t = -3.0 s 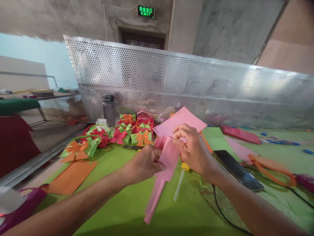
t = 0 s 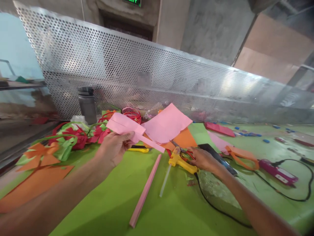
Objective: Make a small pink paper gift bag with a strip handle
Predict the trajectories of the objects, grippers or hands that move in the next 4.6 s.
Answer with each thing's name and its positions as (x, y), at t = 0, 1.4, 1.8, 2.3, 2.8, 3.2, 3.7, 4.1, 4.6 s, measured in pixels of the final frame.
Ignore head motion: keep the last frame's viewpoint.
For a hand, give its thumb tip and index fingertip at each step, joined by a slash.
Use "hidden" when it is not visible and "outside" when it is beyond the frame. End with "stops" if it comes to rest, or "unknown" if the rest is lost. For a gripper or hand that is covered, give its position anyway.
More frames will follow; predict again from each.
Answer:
folded pink paper bag with strip handle: (127, 127) (117, 118) (138, 112) (138, 110) (137, 108) (131, 103) (136, 108) (140, 109) (139, 107)
scissors with red and yellow handles: (183, 153) (202, 147) (203, 148) (204, 146) (170, 148) (151, 145) (149, 142) (150, 143) (152, 144)
left hand: (135, 134)/(131, 132) (127, 124)/(123, 121) (145, 115)/(144, 112) unknown
right hand: (191, 161)/(186, 152) (206, 151)/(204, 141) (209, 150)/(201, 144) (214, 147)/(206, 143) (163, 146)/(162, 141) (143, 142)/(145, 140) (141, 139)/(142, 138) (143, 136)/(143, 142) (146, 137)/(145, 139)

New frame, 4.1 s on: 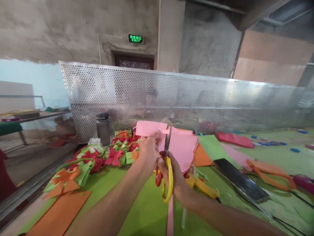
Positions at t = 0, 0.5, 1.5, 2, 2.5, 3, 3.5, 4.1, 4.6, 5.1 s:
folded pink paper bag with strip handle: (152, 129) (151, 128) (155, 130) (156, 129) (156, 128) (157, 128) (152, 127) (140, 123) (148, 126) (153, 128)
scissors with red and yellow handles: (166, 163) (167, 164) (198, 135) (198, 135) (199, 135) (198, 135) (191, 141) (170, 161) (168, 166) (169, 164)
left hand: (162, 133)/(154, 131) (161, 132)/(154, 130) (161, 132)/(158, 131) (157, 128)/(157, 129) (154, 127)/(158, 128) (154, 127)/(158, 127) (149, 124)/(152, 126) (139, 120)/(141, 122) (147, 124)/(149, 125) (153, 127)/(153, 125)
right hand: (159, 157)/(158, 162) (160, 157)/(159, 158) (186, 132)/(193, 127) (186, 132)/(193, 128) (187, 134)/(193, 127) (186, 135)/(192, 129) (178, 138)/(184, 135) (166, 156)/(165, 158) (161, 160)/(159, 160) (161, 157)/(159, 161)

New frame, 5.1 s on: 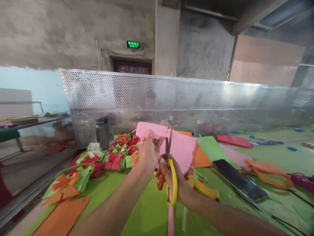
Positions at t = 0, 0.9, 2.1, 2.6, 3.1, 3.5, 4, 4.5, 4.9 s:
folded pink paper bag with strip handle: (152, 131) (153, 133) (154, 134) (153, 134) (153, 134) (152, 133) (143, 123) (156, 133) (156, 153)
scissors with red and yellow handles: (168, 167) (171, 166) (168, 167) (169, 166) (170, 167) (170, 167) (165, 169) (134, 198) (140, 187)
left hand: (152, 130)/(152, 128) (152, 131)/(153, 132) (151, 131)/(153, 130) (151, 130)/(153, 130) (151, 131)/(153, 130) (151, 131)/(152, 131) (144, 122)/(144, 125) (157, 128)/(157, 133) (156, 149)/(153, 156)
right hand: (160, 159)/(159, 164) (160, 159)/(159, 165) (161, 159)/(158, 168) (160, 159)/(158, 168) (162, 159)/(161, 166) (162, 158)/(160, 170) (155, 166)/(157, 167) (136, 195)/(135, 187) (167, 166)/(164, 166)

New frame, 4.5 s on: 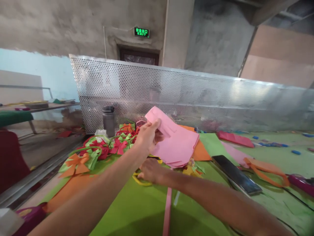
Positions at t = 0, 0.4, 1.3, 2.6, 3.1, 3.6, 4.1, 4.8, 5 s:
folded pink paper bag with strip handle: (161, 123) (159, 142) (176, 168) (179, 170) (179, 185) (188, 197) (173, 166) (164, 157) (164, 157)
scissors with red and yellow handles: (139, 176) (144, 169) stops
left hand: (162, 119)/(162, 123) (160, 137)/(157, 144) (179, 166)/(170, 179) (170, 159)/(177, 149) (176, 168)/(182, 168) (182, 182)/(190, 181) (166, 158)/(176, 153) (159, 150)/(167, 144) (158, 150)/(167, 145)
right hand: (139, 177)/(138, 170) (169, 155)/(165, 155) (174, 151)/(176, 156) (179, 146)/(182, 151) (173, 157)/(174, 159) (174, 160)/(177, 164) (179, 143)/(178, 146) (179, 159)/(173, 159) (181, 161)/(173, 161)

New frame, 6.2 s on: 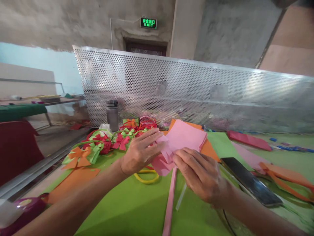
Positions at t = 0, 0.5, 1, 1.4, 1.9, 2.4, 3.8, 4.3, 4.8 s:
folded pink paper bag with strip handle: (164, 156) (163, 156) (164, 156) (162, 152) (165, 155) (162, 152) (178, 170) (188, 192) (189, 195)
left hand: (160, 150)/(167, 145) (161, 149)/(167, 146) (162, 150)/(168, 147) (151, 134)/(157, 132) (158, 142)/(168, 134) (172, 158)/(181, 152) (190, 191)/(191, 188) (203, 232)/(201, 223) (202, 235)/(202, 223)
right hand: (181, 168)/(172, 160) (181, 167)/(173, 157) (183, 167)/(176, 159) (183, 168)/(176, 159) (186, 165)/(178, 156) (188, 167)/(178, 158) (194, 148)/(189, 150) (179, 160)/(181, 168) (175, 163)/(181, 172)

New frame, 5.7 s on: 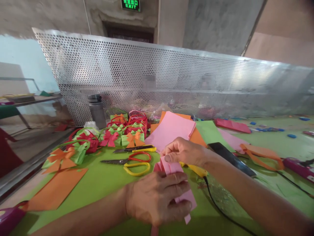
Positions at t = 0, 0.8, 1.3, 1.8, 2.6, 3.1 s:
left hand: (186, 214)/(188, 204) (186, 211)/(186, 199) (182, 203)/(184, 195) (182, 199)/(185, 192) (183, 201)/(184, 195) (185, 206)/(185, 197)

